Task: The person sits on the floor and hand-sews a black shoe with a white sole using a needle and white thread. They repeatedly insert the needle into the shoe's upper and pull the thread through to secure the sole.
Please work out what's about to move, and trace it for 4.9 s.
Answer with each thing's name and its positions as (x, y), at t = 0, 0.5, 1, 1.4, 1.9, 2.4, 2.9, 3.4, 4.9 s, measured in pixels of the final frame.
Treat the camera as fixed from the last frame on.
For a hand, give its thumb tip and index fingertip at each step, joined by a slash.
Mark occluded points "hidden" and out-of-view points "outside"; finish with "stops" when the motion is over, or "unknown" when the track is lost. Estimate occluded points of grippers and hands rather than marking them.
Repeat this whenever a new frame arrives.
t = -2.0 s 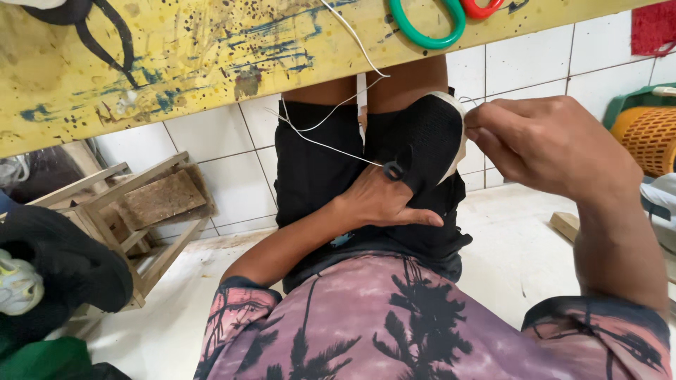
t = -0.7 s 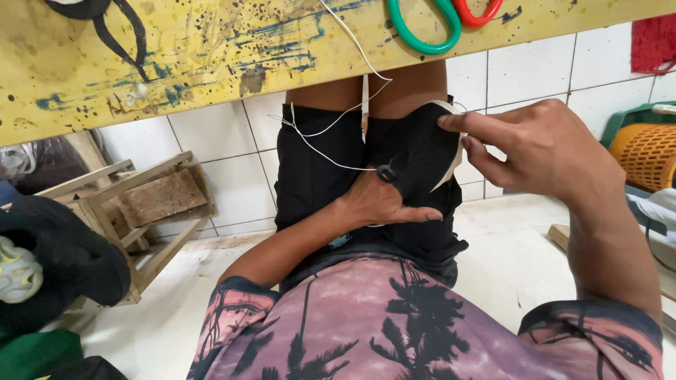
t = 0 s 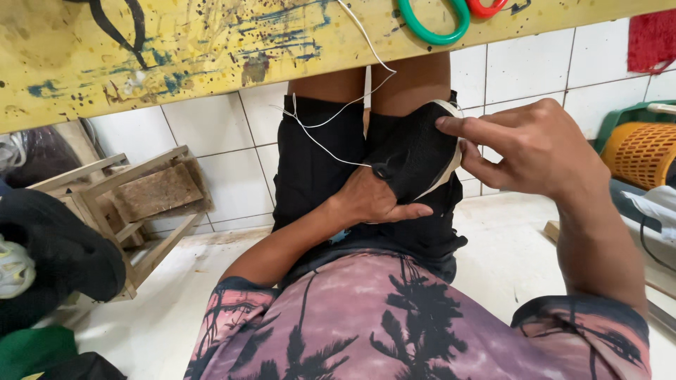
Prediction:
black shoe with white sole: (418, 151) (422, 142) (423, 145) (417, 156) (406, 158) (398, 154) (395, 160) (391, 156) (397, 152)
sewing awl needle: (468, 142) (498, 132) (503, 136) (516, 171) hidden hidden hidden hidden hidden
white thread: (305, 128) (307, 128) (306, 131) (326, 128) (327, 126) (324, 121) (324, 126) (302, 166) (288, 125)
left hand: (429, 210)/(422, 154) (421, 210)/(382, 193) (410, 200)/(389, 190) (382, 185)/(382, 188) (361, 171)/(357, 188) (357, 167)/(362, 185) (360, 171)/(366, 188) (250, 182)/(265, 192) (373, 181)/(373, 182)
right hand: (468, 138)/(443, 127) (474, 119)/(487, 128) (482, 113)/(494, 130) (550, 145)/(546, 148) (494, 167)/(481, 172) (444, 138)/(452, 100) (502, 116)/(508, 100) (409, 129)/(447, 154) (408, 124)/(439, 154)

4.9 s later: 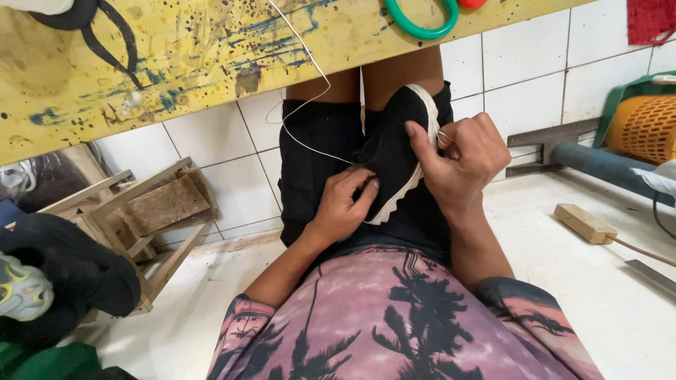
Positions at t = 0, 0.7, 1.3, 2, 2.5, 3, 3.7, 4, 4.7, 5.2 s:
black shoe with white sole: (398, 150) (393, 154) (396, 156) (404, 141) (388, 142) (393, 140) (396, 140) (397, 139) (401, 134) (404, 133)
sewing awl needle: hidden hidden hidden hidden hidden (465, 147) (466, 139) (467, 136) (464, 130) (467, 119)
white thread: (287, 131) (291, 132) (290, 135) (295, 124) stops
left hand: (376, 180)/(377, 181) (366, 190)/(379, 192) (375, 201)/(382, 192) (411, 200)/(411, 158) (392, 193)/(391, 154) (398, 189)/(398, 151) (408, 191)/(401, 142) (409, 190)/(401, 142) (415, 185)/(405, 133) (416, 182)/(409, 139)
right hand: (408, 121)/(441, 148) (410, 112)/(440, 152) (411, 116)/(442, 147) (438, 131)/(434, 153) (469, 97)/(487, 87) (438, 141)/(430, 127) (442, 126)/(433, 121) (441, 125)/(432, 119) (450, 120)/(439, 114) (456, 113)/(451, 119)

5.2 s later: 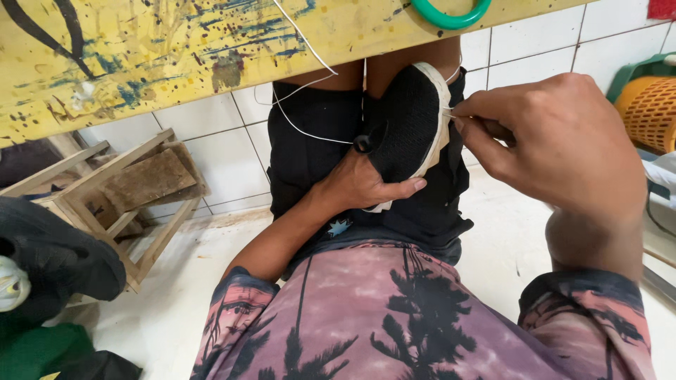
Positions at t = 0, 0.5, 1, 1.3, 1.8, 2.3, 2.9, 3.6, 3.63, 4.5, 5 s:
black shoe with white sole: (408, 129) (410, 127) (410, 135) (409, 144) (409, 148) (411, 145) (427, 129) (402, 132) (397, 132) (382, 140) (363, 149)
sewing awl needle: (484, 127) (483, 119) (489, 126) (498, 127) (500, 130) (497, 128) (503, 125) (462, 129) (457, 130) hidden hidden
white thread: (286, 118) (286, 118) (285, 121) (275, 156) (287, 150) (278, 126) (285, 117) (282, 121) (281, 120) (266, 126) (252, 144)
left hand: (418, 184)/(412, 135) (421, 184)/(417, 133) (408, 199)/(409, 149) (256, 144)/(252, 144) (338, 175)/(341, 159) (376, 210)/(379, 186) (425, 213)/(416, 161) (416, 201)/(413, 139) (411, 200)/(407, 139) (350, 170)/(365, 167) (338, 177)/(350, 181)
right hand: (472, 119)/(465, 123) (467, 115)/(430, 100) (467, 123)/(460, 90) (474, 124)/(478, 121) (471, 130)/(476, 129) (472, 126)/(478, 126) (487, 124)/(486, 130) (456, 128)/(462, 129) (451, 125)/(457, 126) (512, 79)/(495, 82) (436, 161)/(429, 177)

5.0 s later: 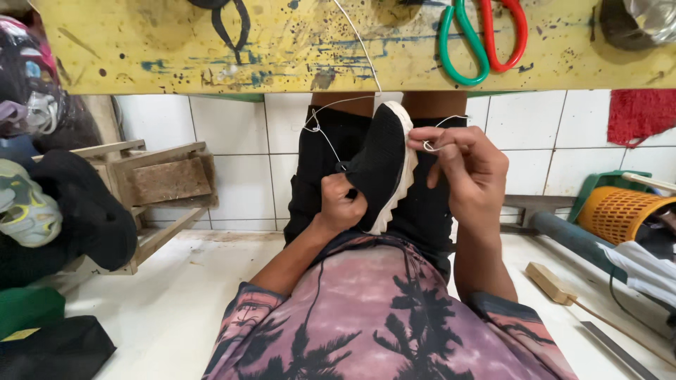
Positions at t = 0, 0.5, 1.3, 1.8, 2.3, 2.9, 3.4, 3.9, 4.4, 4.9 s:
black shoe with white sole: (382, 165) (369, 164) (374, 169) (386, 176) (382, 183) (368, 184) (341, 183) (357, 179) (360, 178) (362, 179)
white thread: (317, 128) (323, 130) (318, 148) (326, 151) (334, 150) (322, 156) (302, 161) (285, 172) (287, 174) (287, 164)
left hand: (358, 184)/(368, 188) (349, 181)/(355, 193) (369, 176)/(369, 181) (364, 186)/(375, 186) (353, 193)/(367, 195) (346, 201)/(357, 201) (288, 213)/(296, 217) (250, 178)/(240, 157) (312, 215)/(329, 227) (350, 196)/(353, 181)
right hand: (446, 144)/(439, 156) (449, 154)/(447, 114) (404, 165)/(398, 178) (413, 154)/(405, 147) (453, 147)/(460, 125) (371, 148)/(382, 122) (342, 150)/(355, 133) (359, 151)/(380, 161) (365, 144)/(387, 141) (361, 147)/(390, 149)

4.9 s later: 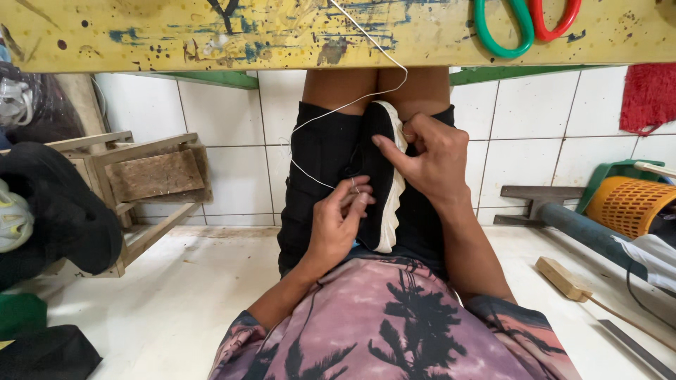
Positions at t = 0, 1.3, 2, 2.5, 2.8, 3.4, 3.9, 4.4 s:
black shoe with white sole: (378, 174) (410, 150) (405, 149) (408, 149) (411, 147) stops
sewing awl needle: hidden hidden (509, 129) (471, 157) (473, 154) (471, 149) (465, 138) (468, 129)
white thread: (292, 156) (288, 138) stops
left hand: (363, 193)/(366, 176) (415, 213)/(415, 174) (410, 196)/(412, 171) (415, 194)/(416, 171) (418, 195)/(416, 170) (420, 190)/(419, 168) (422, 187)/(410, 183) (422, 188)/(418, 172)
right hand: (378, 137)/(411, 140) (413, 130)/(440, 148) (494, 120)/(488, 102) (451, 145)/(438, 133) (458, 143)/(440, 132) (457, 139)/(439, 128) (454, 135)/(444, 130) (460, 126)/(420, 110)

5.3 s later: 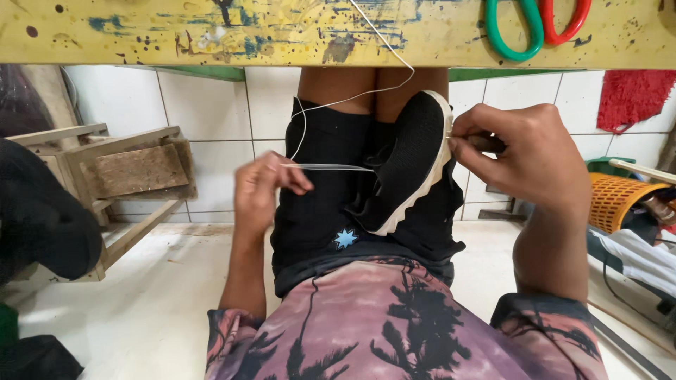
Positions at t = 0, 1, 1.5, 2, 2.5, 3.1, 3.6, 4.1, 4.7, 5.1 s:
black shoe with white sole: (407, 164) (400, 163) (413, 151) (414, 140) (420, 154) (414, 156) (403, 147) (405, 153) (397, 152) (399, 150)
sewing awl needle: (481, 142) (453, 134) (475, 135) (473, 130) (474, 155) hidden hidden (479, 145) (475, 142) (475, 134)
white thread: (293, 158) (293, 134) (292, 129) (296, 126) (300, 126) (301, 123) (301, 126) stops
left hand: (282, 162)/(295, 185) (380, 204)/(379, 192) (412, 230)/(399, 184) (435, 208)/(416, 165) (434, 219)/(426, 169) (422, 214)/(397, 197) (417, 212)/(402, 178) (391, 190)/(389, 194) (378, 180)/(378, 194) (393, 184)/(385, 197)
right hand: (459, 141)/(458, 142) (448, 132)/(451, 134) (467, 135)/(460, 135) (471, 129)/(466, 134) (471, 155)/(476, 160) (469, 140)/(470, 157) (541, 124)/(537, 108) (455, 133)/(447, 120) (450, 130)/(441, 122) (456, 126)/(445, 122)

